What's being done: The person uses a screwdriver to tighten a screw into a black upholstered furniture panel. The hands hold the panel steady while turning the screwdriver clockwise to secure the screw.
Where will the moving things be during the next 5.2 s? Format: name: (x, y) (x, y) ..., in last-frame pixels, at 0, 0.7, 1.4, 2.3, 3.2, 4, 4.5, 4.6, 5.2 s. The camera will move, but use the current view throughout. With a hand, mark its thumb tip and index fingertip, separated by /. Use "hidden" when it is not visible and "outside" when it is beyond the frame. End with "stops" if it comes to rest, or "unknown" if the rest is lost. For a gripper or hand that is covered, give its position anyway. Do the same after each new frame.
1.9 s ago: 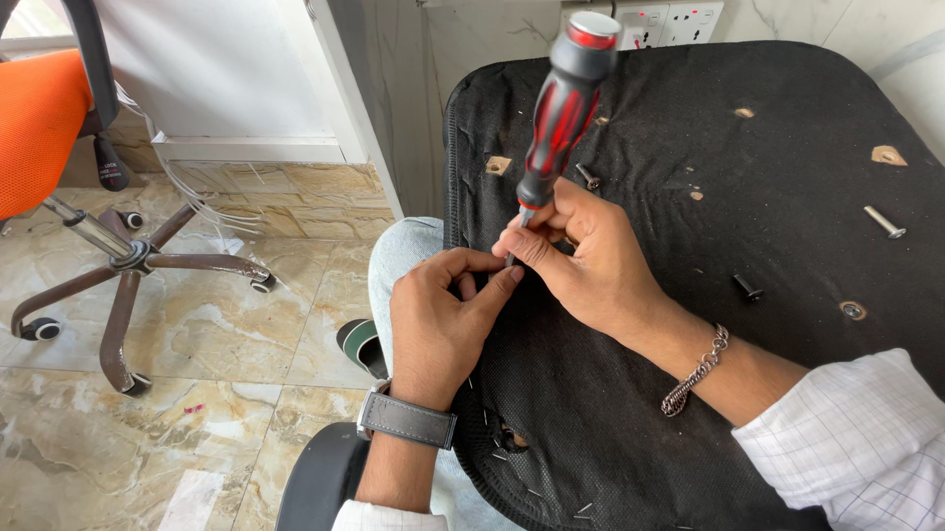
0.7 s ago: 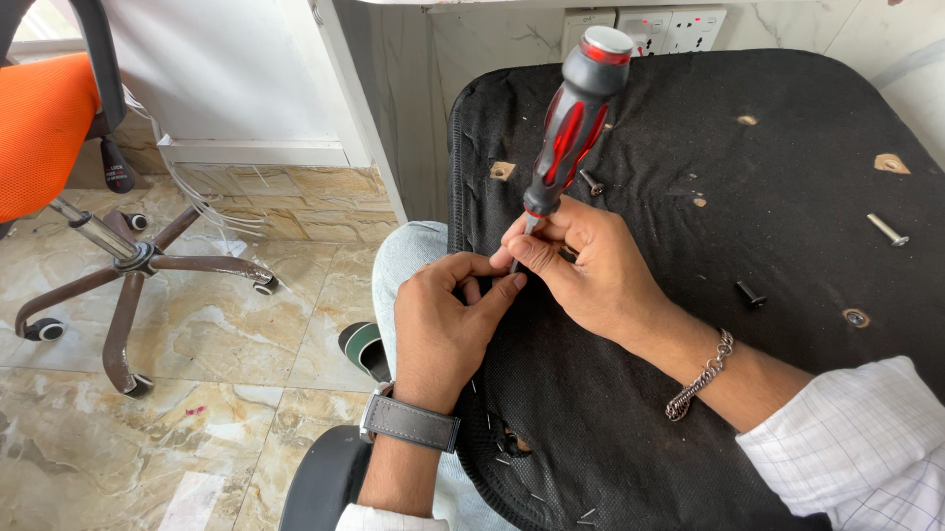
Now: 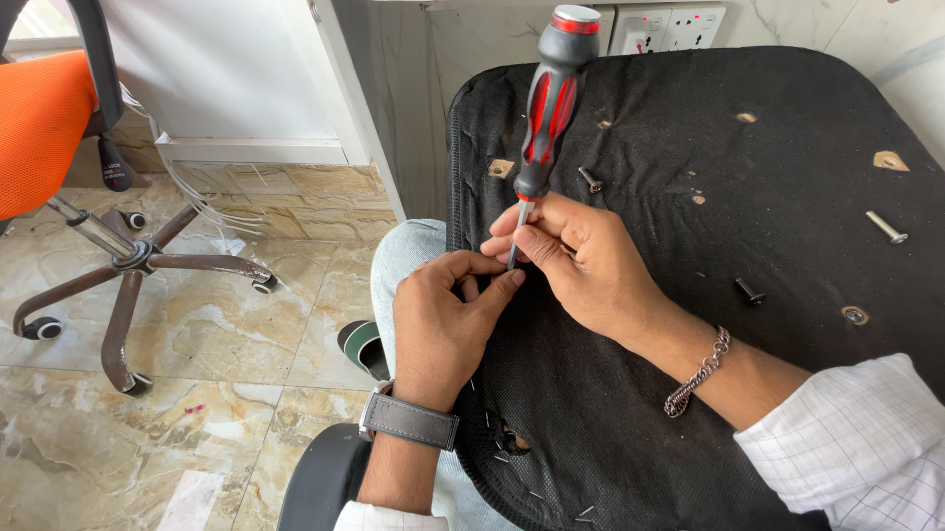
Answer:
red and black screwdriver: (546, 128) (544, 123) (551, 129) (549, 130) (558, 133) (581, 137) (759, 74) (770, 76) (684, 92)
short black screw: hidden hidden hidden hidden hidden hidden (535, 218) (531, 212) (522, 189)
left hand: (519, 275)/(499, 270) (517, 274)/(499, 271) (516, 276)/(499, 271) (517, 277)/(501, 268) (517, 280)/(498, 272) (518, 284)/(502, 274) (540, 232)/(545, 206) (522, 223)/(543, 191) (529, 196)/(525, 181)
right hand: (518, 230)/(501, 234) (518, 229)/(501, 226) (511, 236)/(509, 235) (515, 233)/(507, 233) (513, 236)/(504, 236) (516, 231)/(522, 234) (634, 145)/(640, 148) (644, 148)/(649, 151) (575, 136)/(574, 143)

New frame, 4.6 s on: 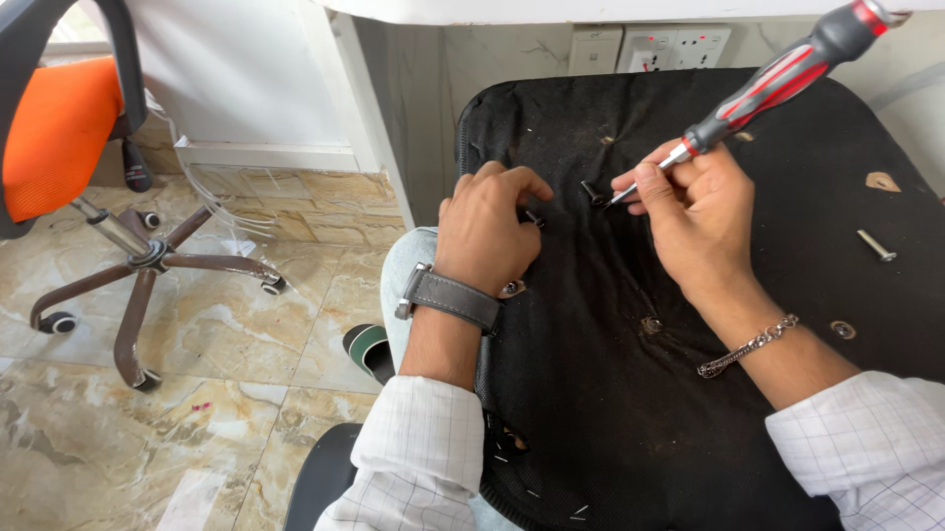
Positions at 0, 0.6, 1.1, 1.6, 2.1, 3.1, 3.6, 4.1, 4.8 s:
red and black screwdriver: (756, 96) (677, 108) (677, 90) (664, 105) (662, 108) (576, 69) (571, 74) (589, 58) (588, 84)
short black screw: (532, 217) (523, 195) (519, 186) (515, 178) (510, 171) (509, 179) (511, 181) (514, 175) (519, 166)
left hand: (522, 227)/(544, 197) (531, 202)/(527, 188) (497, 158)/(495, 156) (500, 151)/(496, 167) (506, 161)/(503, 175) (511, 187)/(501, 176) (516, 185)/(500, 179) (516, 173)/(503, 173) (513, 185)/(503, 175)
right hand: (639, 160)/(644, 163) (574, 146)/(574, 153) (578, 131)/(582, 134) (567, 139)/(564, 149) (565, 139)/(564, 149) (519, 127)/(527, 126) (517, 134)/(530, 136) (531, 116)/(546, 131) (527, 124)/(539, 131)

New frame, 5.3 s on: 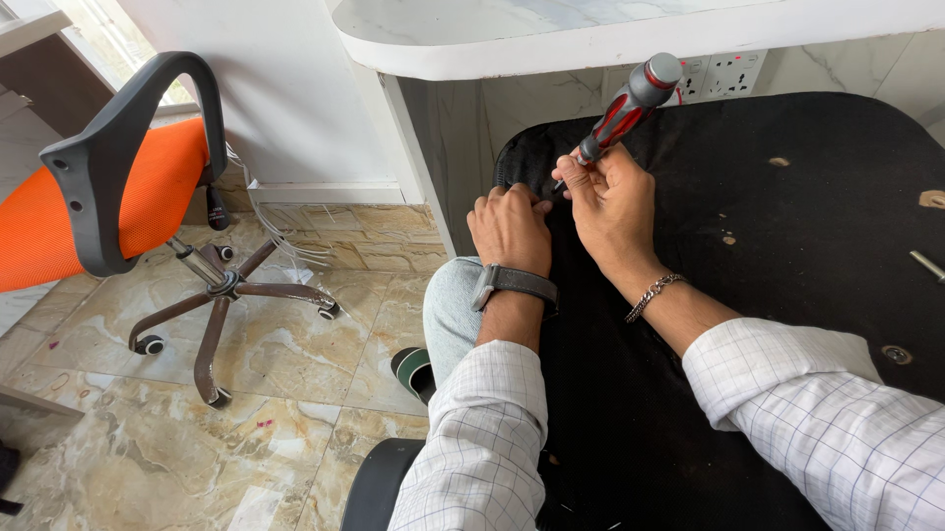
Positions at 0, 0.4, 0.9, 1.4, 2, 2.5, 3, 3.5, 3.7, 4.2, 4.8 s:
red and black screwdriver: (616, 122) (610, 126) (586, 127) (583, 126) (573, 126) (564, 123) (582, 131) (578, 129) (578, 124) (561, 128) (563, 114)
short black screw: (554, 193) (547, 202) (543, 210) hidden hidden hidden hidden hidden hidden hidden hidden
right hand: (560, 158)/(568, 166) (557, 160)/(565, 166) (544, 173)/(553, 176) (539, 177)/(541, 182) (535, 180)/(541, 182) (541, 182)/(536, 181) (540, 180)/(534, 173) (539, 179)/(539, 184) (537, 179)/(540, 185) (532, 183)/(535, 183) (540, 181)/(534, 174)

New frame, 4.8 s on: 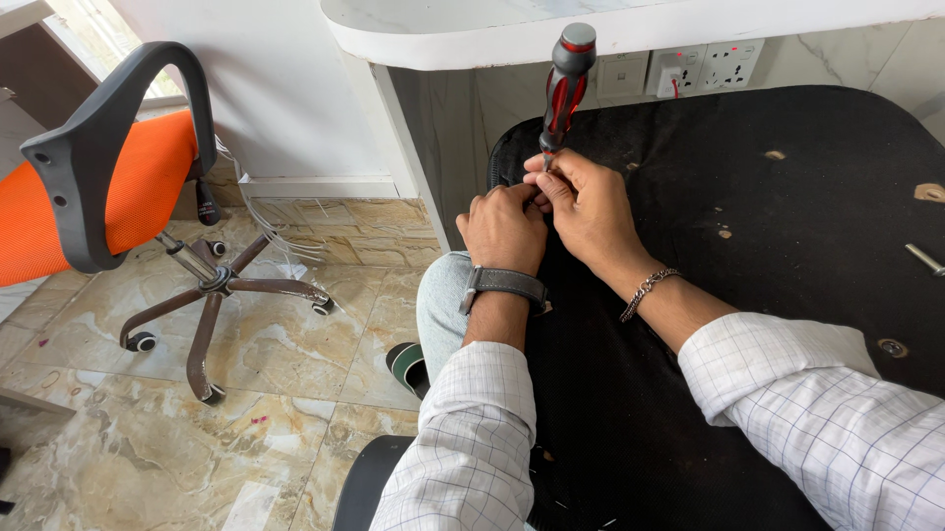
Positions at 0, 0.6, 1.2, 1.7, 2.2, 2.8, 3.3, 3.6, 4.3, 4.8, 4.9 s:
red and black screwdriver: (560, 108) (585, 110) (575, 112) (575, 112) (569, 118) (569, 126) (573, 106) (554, 110) (588, 95) stops

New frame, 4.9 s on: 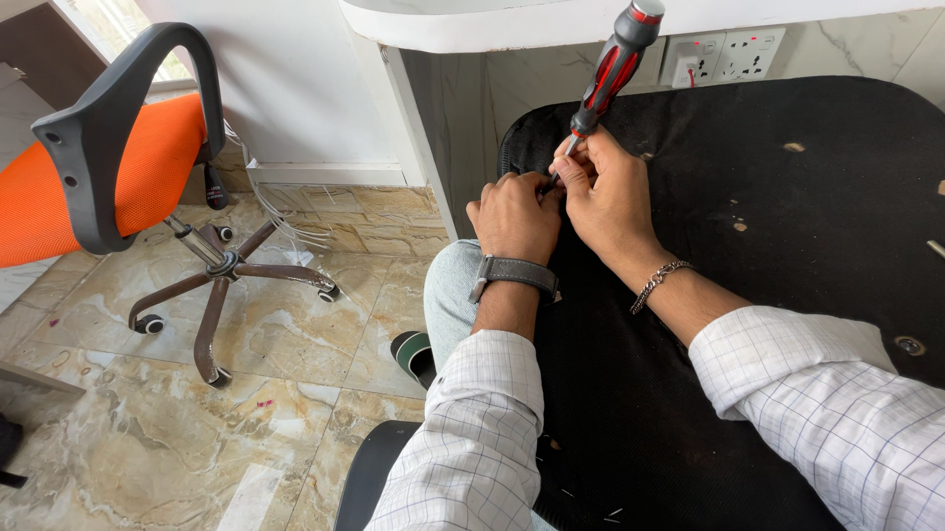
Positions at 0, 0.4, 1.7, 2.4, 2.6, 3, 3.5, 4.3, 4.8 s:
red and black screwdriver: (605, 86) (606, 84) (587, 93) (568, 103) (561, 108) (595, 101) (588, 102) (569, 111) (581, 106)
left hand: (552, 197)/(543, 187) (551, 196)/(544, 186) (548, 197)/(541, 188) (547, 183)/(542, 187) stops
right hand: (554, 156)/(558, 157) (556, 159)/(559, 158) (548, 158)/(549, 167) (541, 163)/(545, 162) (543, 166)/(540, 164) (548, 161)/(561, 164) (547, 160)/(562, 158) (541, 166)/(537, 159) (546, 163)/(555, 165)

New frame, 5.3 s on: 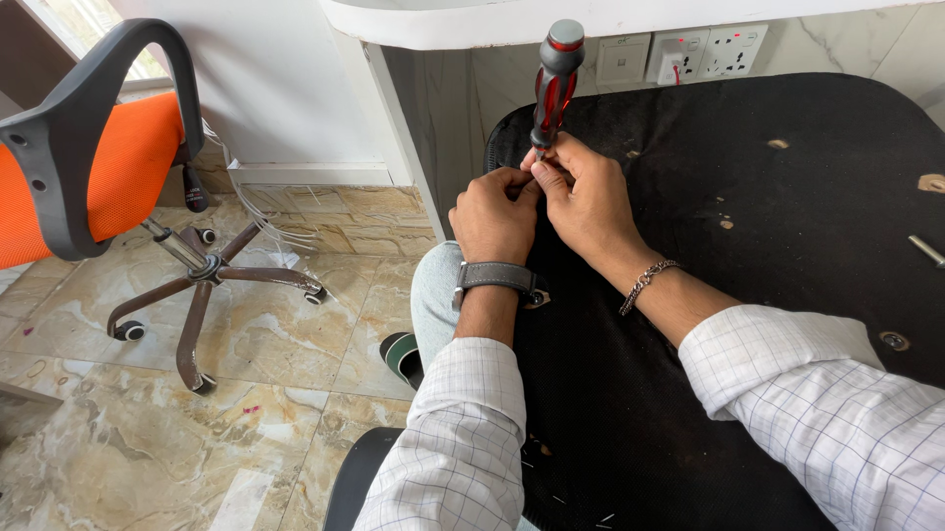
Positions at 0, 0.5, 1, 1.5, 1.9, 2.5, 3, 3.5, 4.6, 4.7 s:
red and black screwdriver: (551, 106) (548, 106) (556, 106) (553, 107) (550, 100) (556, 106) stops

